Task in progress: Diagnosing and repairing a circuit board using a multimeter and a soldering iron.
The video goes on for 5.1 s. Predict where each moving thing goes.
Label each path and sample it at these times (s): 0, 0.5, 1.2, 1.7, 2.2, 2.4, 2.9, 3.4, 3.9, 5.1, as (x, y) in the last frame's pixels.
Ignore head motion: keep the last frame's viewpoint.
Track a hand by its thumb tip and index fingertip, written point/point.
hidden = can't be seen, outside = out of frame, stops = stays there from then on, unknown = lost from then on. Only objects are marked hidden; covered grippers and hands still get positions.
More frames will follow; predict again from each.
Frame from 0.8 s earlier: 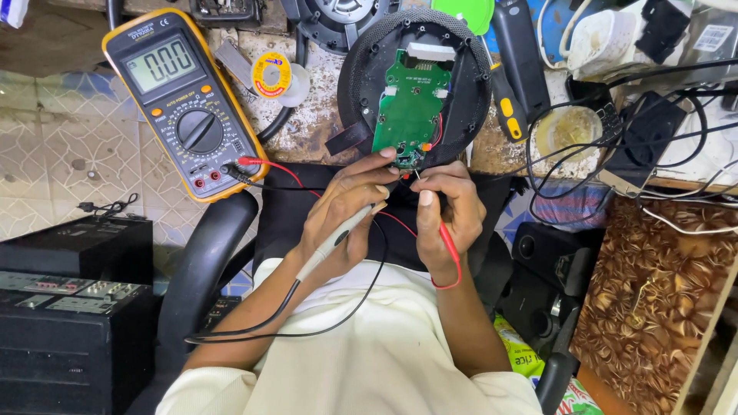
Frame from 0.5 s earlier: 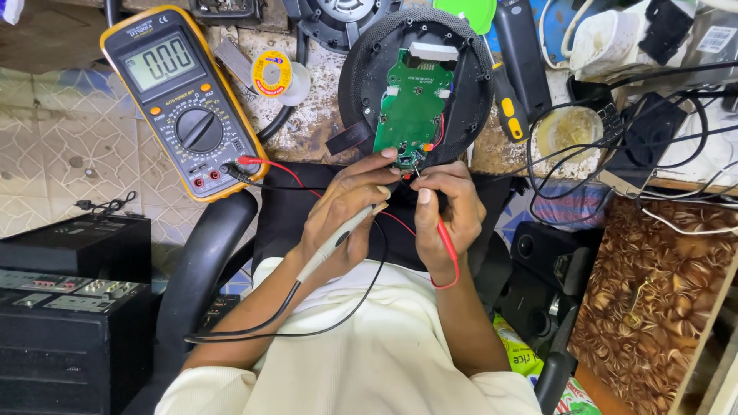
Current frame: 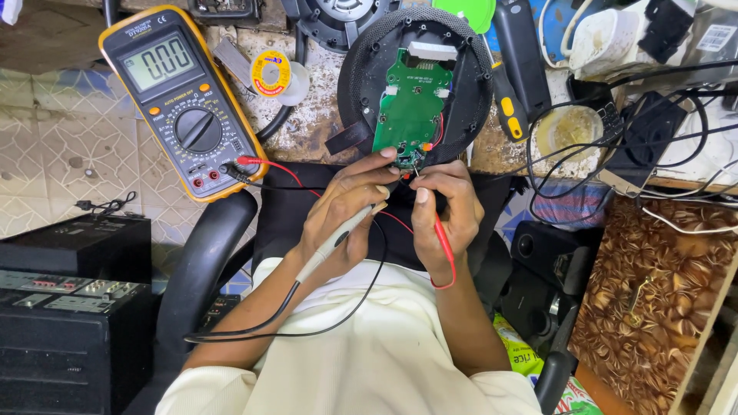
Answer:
red multimeter probe: (436, 219) (436, 220) (435, 219) (436, 218) (437, 218) (437, 218) (451, 222) (452, 212) (454, 208) (447, 214)
grey multimeter probe with black lead: (341, 234) (341, 234) (341, 234) (342, 233) (343, 232) (343, 232) (348, 231) (358, 222) (355, 223) (352, 231)
left hand: (379, 201)/(388, 192) (379, 202)/(388, 193) (379, 202)/(389, 193) (379, 200)/(388, 191) (377, 199)/(390, 192) (377, 200)/(390, 193) (389, 196)/(396, 190) (396, 194)/(393, 189) (394, 193)/(393, 190) (395, 200)/(399, 191)
right hand: (423, 186)/(418, 182) (423, 186)/(418, 182) (425, 186)/(417, 182) (423, 185)/(418, 181) (424, 186)/(418, 181) (424, 186)/(418, 181) (435, 187)/(431, 182) (431, 186)/(429, 180) (437, 184)/(433, 179) (427, 185)/(426, 180)

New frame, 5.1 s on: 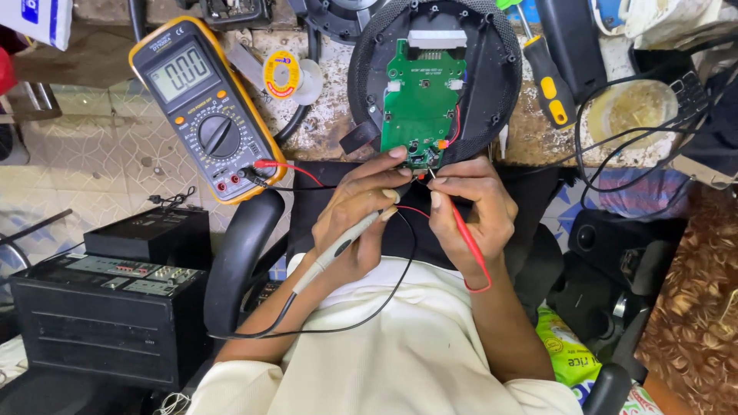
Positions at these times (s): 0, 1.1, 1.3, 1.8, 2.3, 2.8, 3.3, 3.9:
red multimeter probe: (458, 219) (210, 168) (214, 149) (194, 152) (207, 158) (204, 170) (269, 266) (483, 250)
grey multimeter probe with black lead: (345, 242) (142, 166) (146, 175) (132, 170) (153, 169) (163, 169) (123, 257) (342, 207)
left hand: (390, 208)/(396, 198) (148, 152)/(144, 125) (166, 152)/(150, 125) (150, 161)/(125, 128) (165, 157)/(142, 126) (166, 154)/(150, 124) (120, 245)/(162, 202) (371, 178)/(384, 162)
right hand: (434, 187)/(436, 181) (182, 152)/(218, 152) (199, 141)/(233, 133) (183, 135)/(206, 136) (202, 143)/(204, 133) (207, 163)/(188, 150) (245, 266)/(223, 221) (474, 216)/(454, 199)

